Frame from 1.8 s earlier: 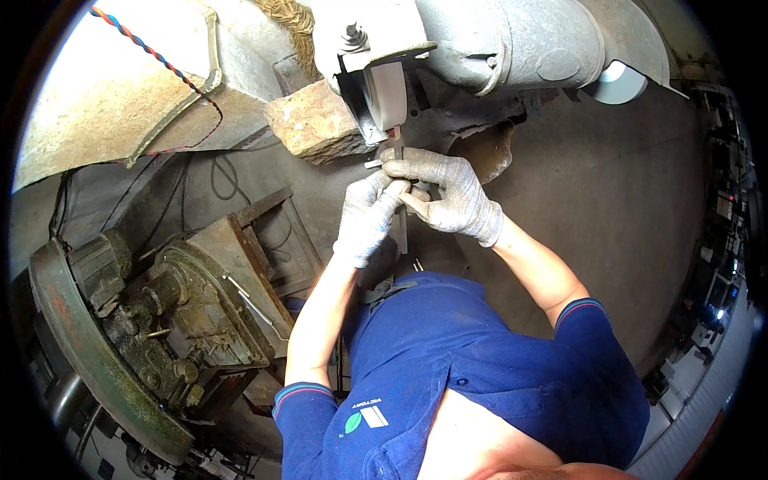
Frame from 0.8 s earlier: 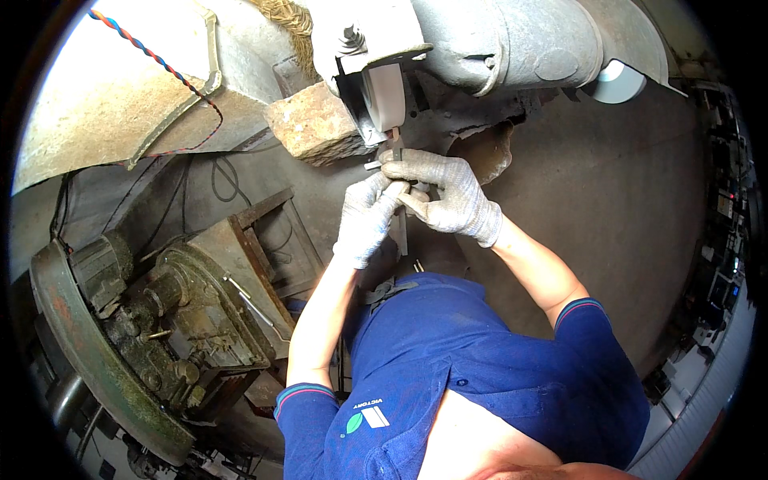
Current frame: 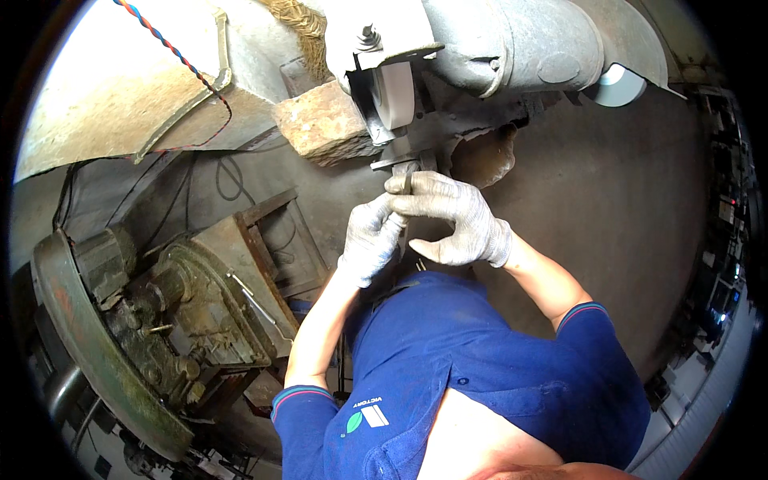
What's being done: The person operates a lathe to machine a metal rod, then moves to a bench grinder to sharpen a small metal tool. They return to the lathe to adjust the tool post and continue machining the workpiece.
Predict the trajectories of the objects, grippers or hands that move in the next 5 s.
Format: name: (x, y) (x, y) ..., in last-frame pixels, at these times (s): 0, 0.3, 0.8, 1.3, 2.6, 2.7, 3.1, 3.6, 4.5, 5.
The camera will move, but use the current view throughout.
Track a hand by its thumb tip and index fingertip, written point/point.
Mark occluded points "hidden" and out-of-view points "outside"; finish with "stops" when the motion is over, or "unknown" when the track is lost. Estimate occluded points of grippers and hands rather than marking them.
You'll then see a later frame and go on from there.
long narrow steel lathe cutting tool: (406, 202) (405, 233) (407, 241) (408, 235) (409, 231) (409, 231) (415, 215) (409, 186) stops
left hand: (407, 212)/(410, 204) (405, 229)/(411, 210) (397, 234)/(414, 213) (393, 227)/(409, 202) (391, 225)/(407, 200) (393, 224)/(408, 201) (418, 224)/(420, 206) (416, 187)/(422, 176) (412, 180)/(420, 171) (412, 179)/(420, 170)
right hand: (416, 241)/(397, 203) (421, 270)/(396, 237) (420, 274)/(396, 243) (420, 266)/(395, 237) (423, 261)/(401, 235) (423, 260)/(403, 235) (427, 242)/(408, 217) (410, 200)/(398, 175) (406, 192)/(398, 167) (406, 193)/(398, 165)

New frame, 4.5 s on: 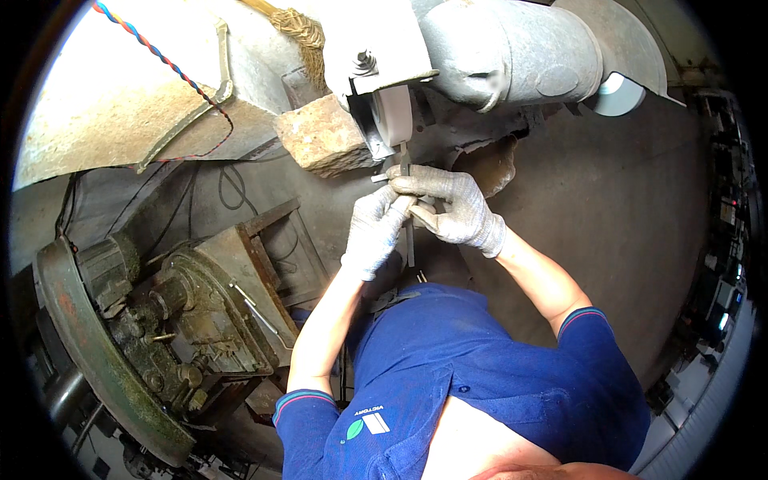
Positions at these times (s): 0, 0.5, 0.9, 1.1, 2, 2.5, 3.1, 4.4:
long narrow steel lathe cutting tool: (408, 198) (409, 197) (408, 197) (408, 197) (407, 198) (408, 198) (408, 198) (417, 247)
right hand: (406, 210)/(398, 185) (405, 210)/(398, 183) (405, 209)/(397, 183) (406, 209)/(397, 183) (407, 208)/(397, 183) (411, 207)/(396, 183) (411, 205)/(395, 185) (425, 276)/(404, 247)

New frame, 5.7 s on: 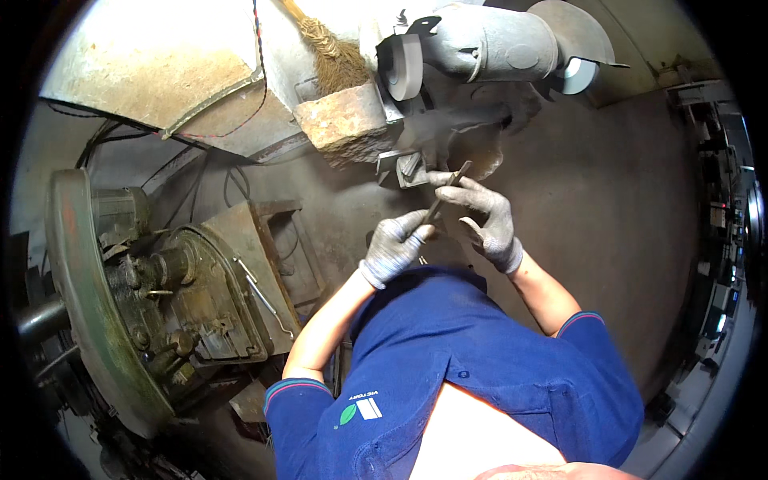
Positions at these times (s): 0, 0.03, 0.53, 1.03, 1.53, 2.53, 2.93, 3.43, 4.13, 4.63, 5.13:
long narrow steel lathe cutting tool: (438, 204) (440, 206) (518, 215) (515, 205) (463, 251) (451, 470) outside outside outside outside outside
left hand: (428, 227)/(433, 213) (437, 232)/(441, 220) (419, 169)/(411, 164) (419, 164)/(411, 167) (430, 239)/(433, 236) outside/(445, 478) outside outside outside outside outside
right hand: (444, 221)/(434, 201) (448, 220)/(439, 202) (518, 224)/(509, 220) (522, 215)/(512, 215) (464, 255)/(455, 255) (458, 460)/(457, 458) outside/(469, 478) outside outside outside outside

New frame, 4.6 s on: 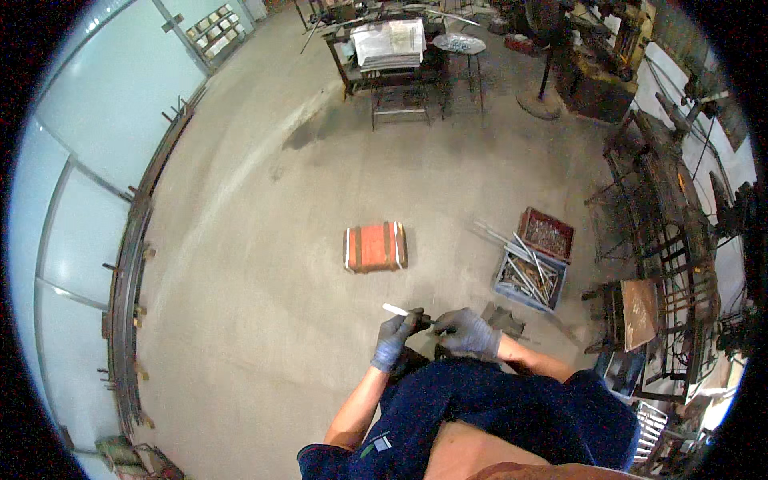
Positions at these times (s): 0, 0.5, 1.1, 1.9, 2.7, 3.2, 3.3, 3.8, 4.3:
long narrow steel lathe cutting tool: (418, 318) (410, 191) (459, 93) (468, 44) (479, 39) hidden hidden hidden hidden
metal stool with slatted seat: (395, 79) (395, 79) (395, 79) (395, 79) (393, 79) (383, 74) (383, 74) (383, 74) (365, 75)
left hand: (414, 315)/(422, 311) (400, 180)/(409, 187) (409, 103)/(413, 108) (402, 83)/(404, 88) (385, 91)/(387, 96) (415, 95)/(416, 98) (415, 93)/(416, 96) (398, 71)/(399, 73) (363, 70)/(364, 73)
right hand: (439, 340)/(437, 332) (413, 199)/(415, 199) (460, 98)/(461, 101) (468, 44)/(468, 48) (481, 37)/(482, 41) (485, 57)/(485, 61) (483, 58)/(483, 62) (455, 57)/(455, 61) (433, 54)/(432, 58)

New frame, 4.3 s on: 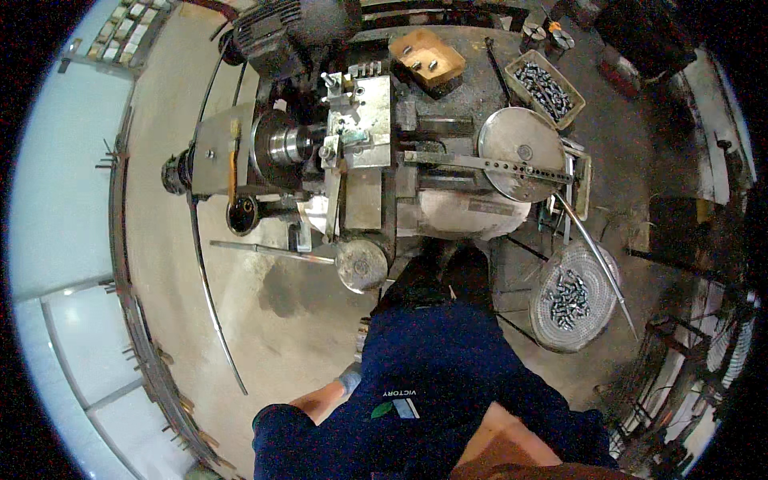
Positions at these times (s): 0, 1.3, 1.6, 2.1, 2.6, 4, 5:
left hand: (363, 363)/(365, 360) (350, 326)/(352, 325) (352, 305)/(354, 303) (350, 275)/(354, 272) (353, 332)/(357, 330) (274, 232)/(269, 220) (277, 222)/(276, 219)
right hand: (508, 351)/(503, 353) (474, 312)/(470, 317) (466, 290)/(464, 294) (506, 299)/(505, 297) (492, 320)/(492, 317) (538, 143)/(545, 135) (588, 191)/(591, 190)

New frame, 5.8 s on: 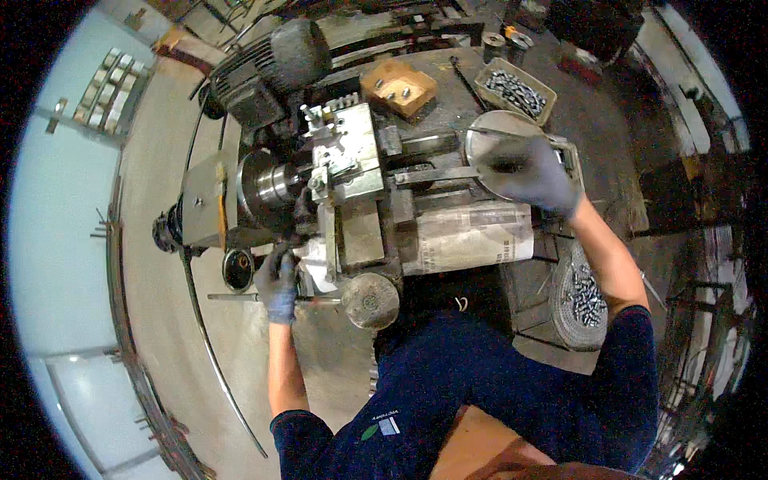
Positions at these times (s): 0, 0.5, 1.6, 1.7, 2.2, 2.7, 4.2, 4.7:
long narrow steel lathe cutting tool: (506, 133) (506, 133) (506, 133) (506, 133) (511, 134) (419, 135) (369, 146) (365, 155)
left hand: (286, 255)/(284, 245) (341, 190)/(316, 162) (342, 194)/(322, 166) stops
right hand: (489, 177)/(488, 170) (364, 181)/(364, 171) (465, 88)/(472, 78) (469, 91)/(480, 85) (514, 148)/(520, 136) (458, 166)/(443, 145) (411, 165)/(411, 147) (400, 159)/(402, 151)

